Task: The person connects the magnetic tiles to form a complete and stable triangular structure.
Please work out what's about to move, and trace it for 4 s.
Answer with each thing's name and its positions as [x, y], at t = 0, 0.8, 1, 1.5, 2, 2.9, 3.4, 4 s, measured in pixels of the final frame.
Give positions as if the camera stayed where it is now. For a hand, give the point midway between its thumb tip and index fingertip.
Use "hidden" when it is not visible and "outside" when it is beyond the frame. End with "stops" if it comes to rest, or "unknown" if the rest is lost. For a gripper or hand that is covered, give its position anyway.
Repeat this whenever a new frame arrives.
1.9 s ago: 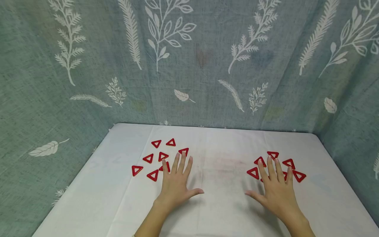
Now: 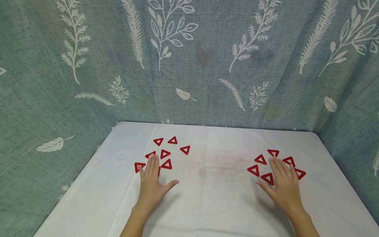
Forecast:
left hand: [161, 168] [151, 169] [149, 169] [149, 168] [149, 170] [150, 171] [151, 172] [153, 177]
right hand: [255, 169] [269, 174] [275, 174] [282, 176] [282, 180] [278, 183] [279, 184] [273, 188]

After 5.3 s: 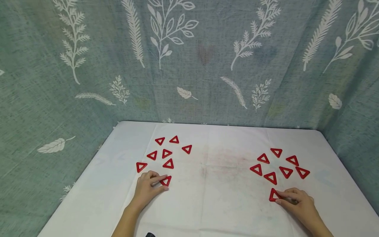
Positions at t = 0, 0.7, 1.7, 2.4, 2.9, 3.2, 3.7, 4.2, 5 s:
red triangular magnetic tile: [166, 181] [169, 183] [178, 185] [189, 186] [195, 186] [200, 187] [206, 187] [210, 187] [220, 189]
red triangular magnetic tile: [274, 196] [270, 196] [261, 195] [255, 194] [251, 193] [249, 192] [245, 191] [240, 191] [233, 190]
left hand: [160, 182] [163, 183] [172, 184] [183, 186] [189, 186] [193, 186] [200, 186] [204, 187] [214, 189]
right hand: [268, 195] [264, 195] [253, 194] [248, 193] [245, 192] [243, 191] [238, 191] [234, 190] [226, 189]

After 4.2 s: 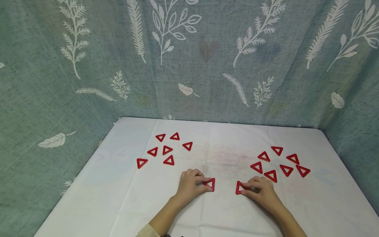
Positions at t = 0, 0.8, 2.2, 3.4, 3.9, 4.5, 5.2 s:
red triangular magnetic tile: [211, 184] [221, 187] stops
red triangular magnetic tile: [240, 188] [233, 187] [231, 187] stops
left hand: [205, 184] [215, 186] stops
right hand: [234, 187] [226, 186] [224, 185] [235, 185] [246, 183] [256, 179] [267, 174]

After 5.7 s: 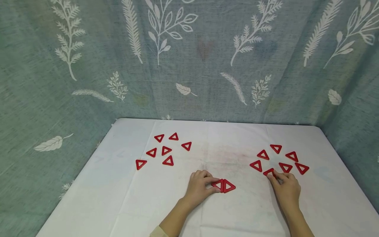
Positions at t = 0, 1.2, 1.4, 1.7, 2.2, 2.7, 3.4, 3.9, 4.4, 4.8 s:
red triangular magnetic tile: [270, 173] [258, 180] [257, 180] [254, 182] [251, 184] [247, 185] [240, 187] [238, 188] stops
right hand: [265, 174] [252, 180] [250, 180] [247, 182] [244, 184] [241, 185] [235, 186] [233, 187] stops

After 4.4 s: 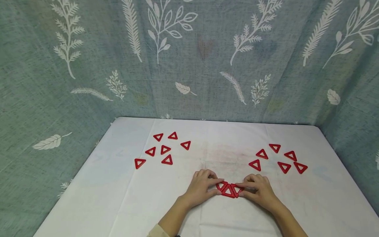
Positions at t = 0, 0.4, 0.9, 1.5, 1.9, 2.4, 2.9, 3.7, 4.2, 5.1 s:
red triangular magnetic tile: [221, 186] [221, 186] [220, 185] [218, 185] [216, 183] [215, 183] [216, 184] [215, 181] [215, 182] [217, 185]
red triangular magnetic tile: [229, 191] [228, 191] [227, 189] [227, 188] [225, 184] stops
red triangular magnetic tile: [237, 190] [236, 189] [235, 185] [234, 183] [230, 178] [229, 176] [229, 176] [227, 173] stops
red triangular magnetic tile: [255, 165] [255, 165] [255, 165] [255, 165] [256, 165] [254, 166] [252, 168] [247, 174] [242, 180] [237, 183]
right hand: [230, 188] [230, 188] [234, 183] [248, 169] [249, 166] [248, 166] [246, 168] [241, 174] [235, 180] [229, 183]

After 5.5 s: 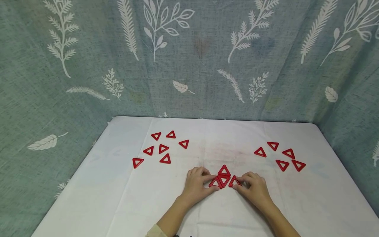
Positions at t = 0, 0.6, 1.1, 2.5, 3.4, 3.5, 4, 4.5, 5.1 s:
red triangular magnetic tile: [216, 183] [217, 183] [217, 183] [217, 196] [216, 195] [215, 195] [214, 195] [213, 194] [213, 191]
red triangular magnetic tile: [224, 180] [224, 179] [224, 179] [222, 187] [220, 187] [220, 187] [219, 188] [219, 189] hidden
red triangular magnetic tile: [224, 171] [224, 171] [223, 170] [217, 178] [219, 181] [219, 181] [219, 183] stops
red triangular magnetic tile: [235, 182] [232, 183] [233, 182] [231, 188] [229, 187] [228, 186] [225, 186] [224, 189] [220, 192]
right hand: [227, 182] [225, 183] [224, 182] [226, 188] [223, 187] [222, 187] [217, 186] [218, 184] [214, 190]

